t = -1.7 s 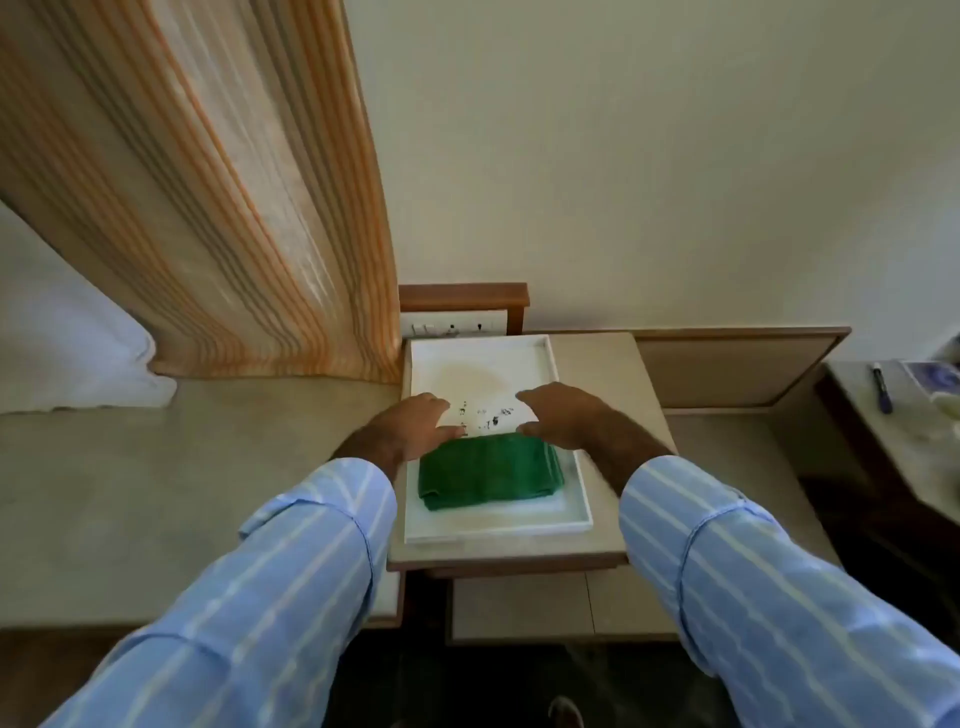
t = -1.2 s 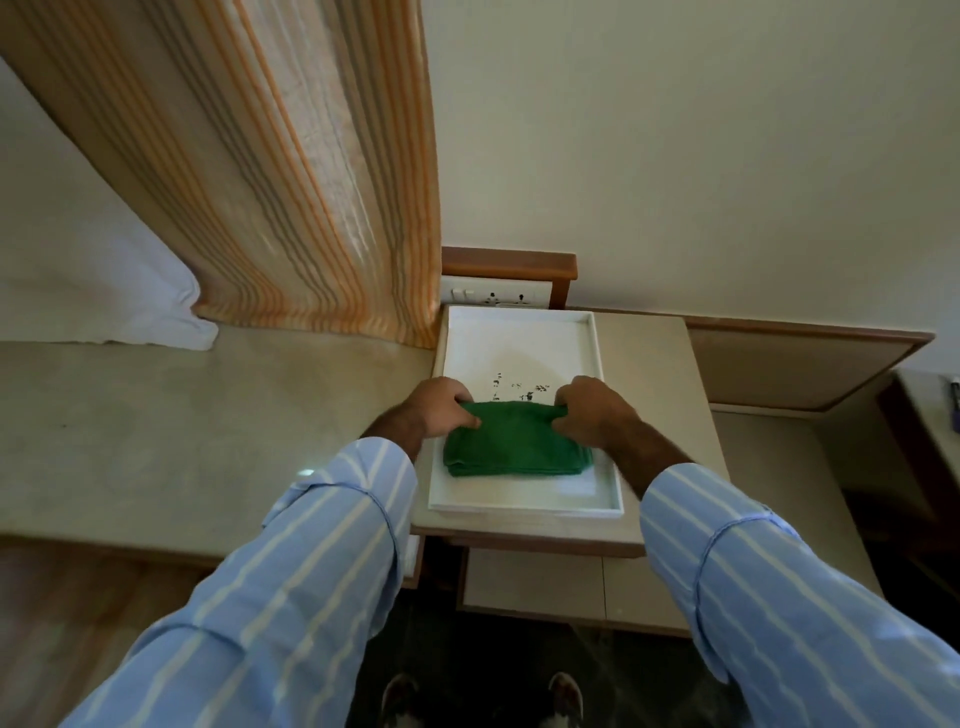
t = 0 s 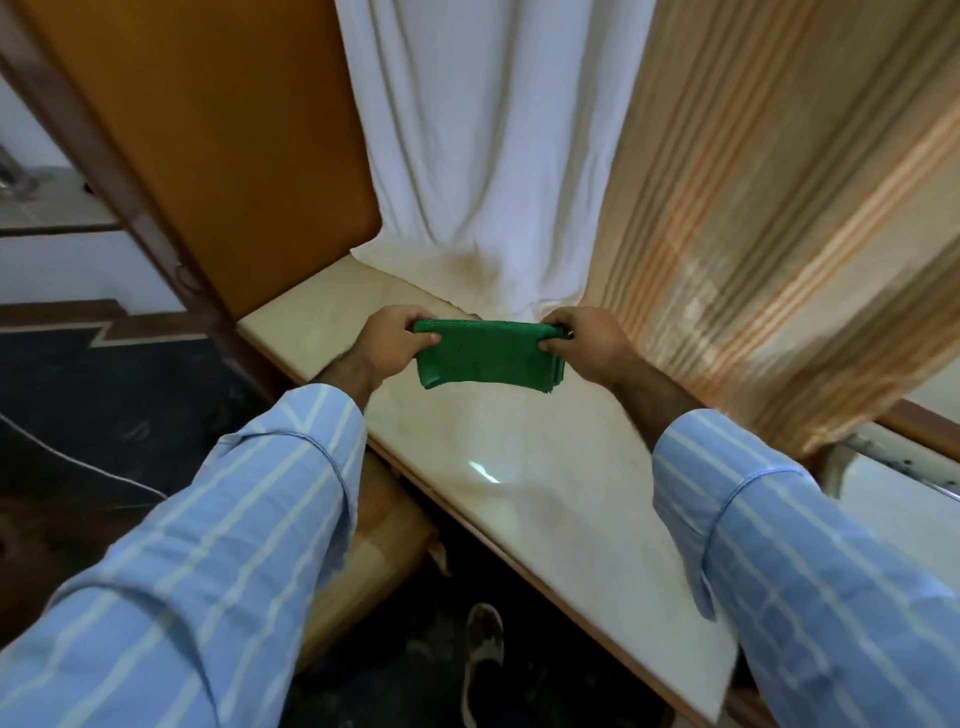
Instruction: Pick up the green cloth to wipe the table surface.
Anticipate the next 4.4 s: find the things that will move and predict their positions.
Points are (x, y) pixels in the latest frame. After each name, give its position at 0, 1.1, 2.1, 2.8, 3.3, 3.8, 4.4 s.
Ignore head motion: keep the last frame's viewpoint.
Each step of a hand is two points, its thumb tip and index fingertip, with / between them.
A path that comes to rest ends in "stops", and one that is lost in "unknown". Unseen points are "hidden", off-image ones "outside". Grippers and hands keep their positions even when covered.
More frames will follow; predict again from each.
folded green cloth: (489, 354) (407, 397) (413, 309) (414, 416) (439, 349) (439, 352) (417, 401)
left hand: (433, 340)/(434, 332) (408, 396)/(390, 380) (417, 311)/(404, 295) (414, 421)/(417, 395) (442, 354)/(443, 330) (441, 359)/(438, 333) (422, 407)/(411, 380)
right hand: (547, 348)/(543, 337) (474, 383)/(490, 367) (481, 386)/(494, 360) (486, 381)/(497, 360) stops

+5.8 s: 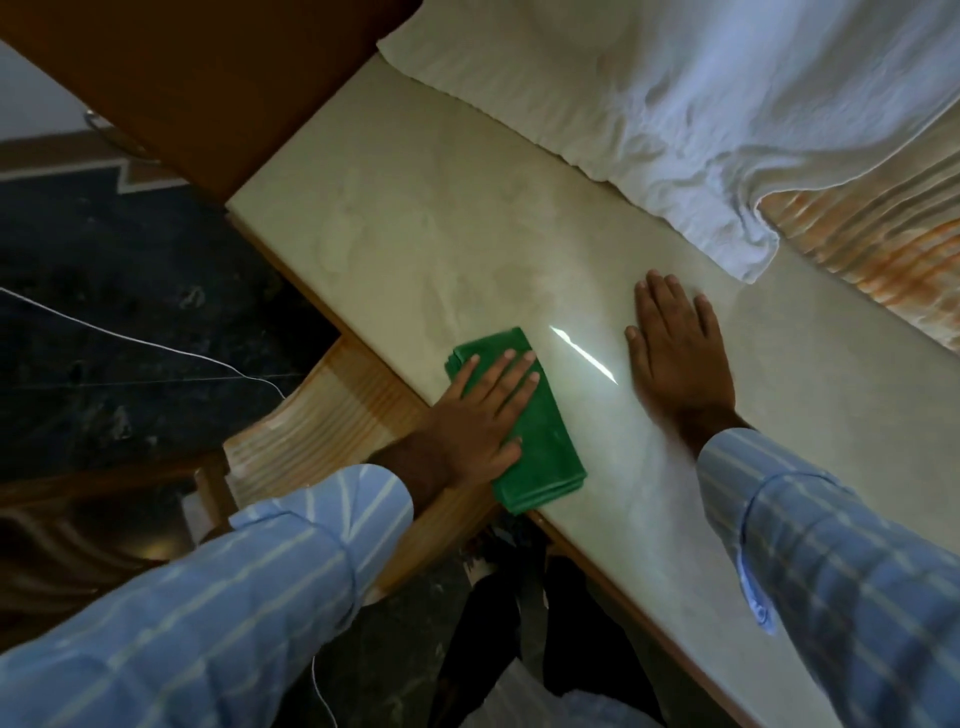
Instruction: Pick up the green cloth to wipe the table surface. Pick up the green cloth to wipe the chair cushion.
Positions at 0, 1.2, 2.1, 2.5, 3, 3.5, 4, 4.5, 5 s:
folded green cloth: (518, 419) (481, 310) (332, 501) (291, 436) (295, 434) (328, 480) (315, 505) stops
left hand: (519, 437)/(529, 374) (439, 304)/(433, 301) (294, 528)/(291, 532) (256, 454)/(253, 456) (316, 449)/(288, 422) (320, 504)/(323, 472) (300, 543)/(287, 518) (312, 533)/(306, 501) (306, 533)/(291, 514)
right hand: (636, 328)/(648, 283) (508, 296)/(514, 290) (361, 473)/(355, 464) (326, 418)/(326, 403) (370, 421)/(364, 390) (370, 421)/(363, 390) (379, 425)/(375, 394) stops

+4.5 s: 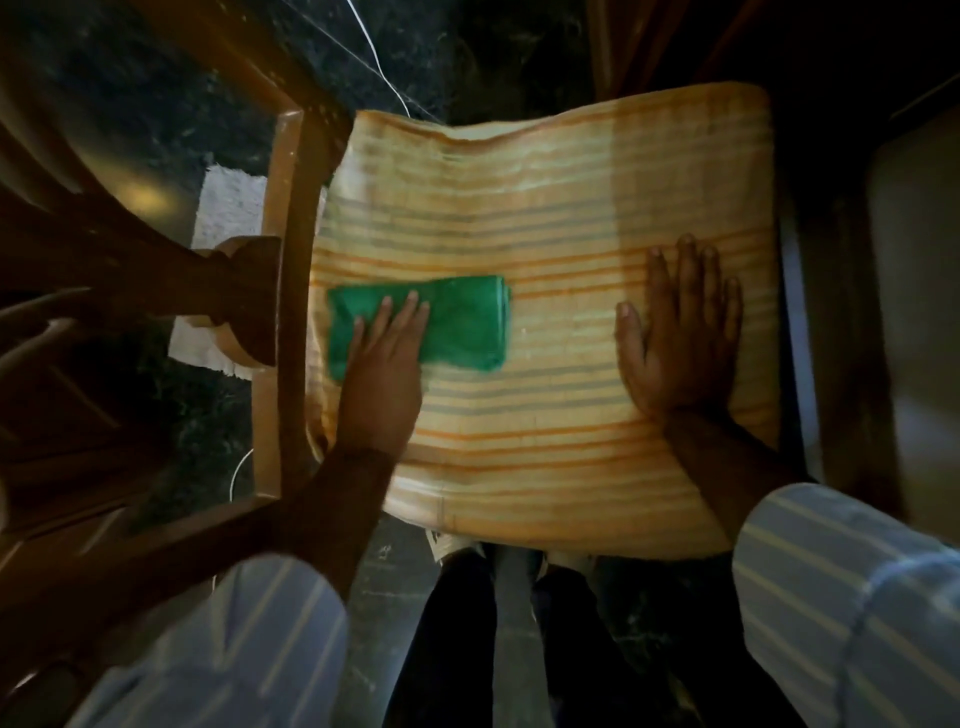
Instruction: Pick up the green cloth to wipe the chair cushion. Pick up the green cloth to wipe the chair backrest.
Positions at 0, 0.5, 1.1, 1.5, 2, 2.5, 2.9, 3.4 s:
folded green cloth: (420, 324) (472, 336) (531, 389) (510, 300) (519, 310) (517, 342) (522, 346) outside
left hand: (395, 363)/(414, 308) (419, 377)/(414, 322) (506, 423)/(539, 371) (451, 324)/(460, 280) (495, 347)/(517, 295) (459, 336)/(413, 304) (457, 322)/(455, 309) unknown
right hand: (633, 301)/(670, 245) (633, 301)/(669, 246) (644, 298)/(670, 244) (642, 300)/(672, 246) (644, 301)/(670, 248) (589, 291)/(611, 286) (570, 331)/(576, 328) (417, 11)/outside

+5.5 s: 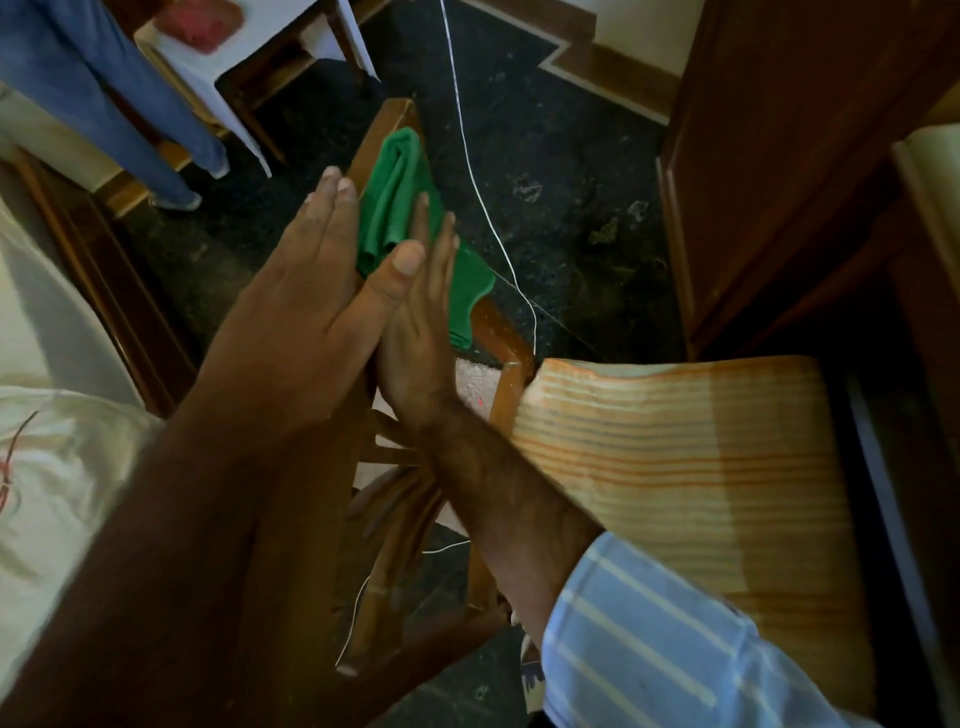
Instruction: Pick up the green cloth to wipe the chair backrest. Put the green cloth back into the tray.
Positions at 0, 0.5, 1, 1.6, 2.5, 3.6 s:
folded green cloth: hidden (469, 266) (476, 288) (519, 350) hidden hidden
left hand: (406, 257)/(355, 171) (408, 253)/(351, 169) (399, 250)/(341, 159) (521, 314)/(426, 165) unknown

